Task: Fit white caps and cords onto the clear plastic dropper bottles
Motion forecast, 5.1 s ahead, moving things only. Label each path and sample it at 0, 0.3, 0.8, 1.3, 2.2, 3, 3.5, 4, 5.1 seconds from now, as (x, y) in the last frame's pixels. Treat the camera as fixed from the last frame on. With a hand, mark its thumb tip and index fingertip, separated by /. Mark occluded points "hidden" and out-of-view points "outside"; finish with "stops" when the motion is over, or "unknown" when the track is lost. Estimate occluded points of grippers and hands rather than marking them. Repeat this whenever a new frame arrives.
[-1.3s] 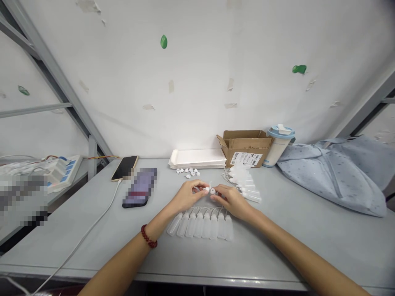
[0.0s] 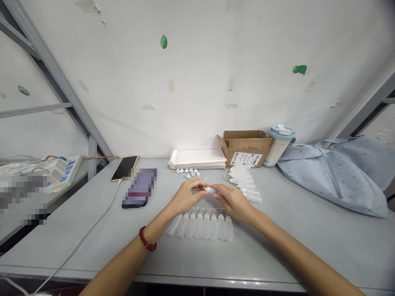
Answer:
left hand: (209, 192)/(212, 187) (211, 190)/(211, 193) (213, 194)/(213, 193) (214, 196)/(216, 195) (214, 193)/(213, 200) (213, 194)/(211, 193) (212, 189)/(212, 200) (212, 196)/(215, 197) (213, 191)/(208, 205)
right hand: (216, 194)/(211, 189) (217, 192)/(215, 190) (217, 187)/(218, 190) (217, 186)/(219, 191) (216, 186)/(218, 191) (219, 185)/(218, 189) (220, 187)/(216, 186) (219, 185)/(221, 194) (217, 190)/(215, 196)

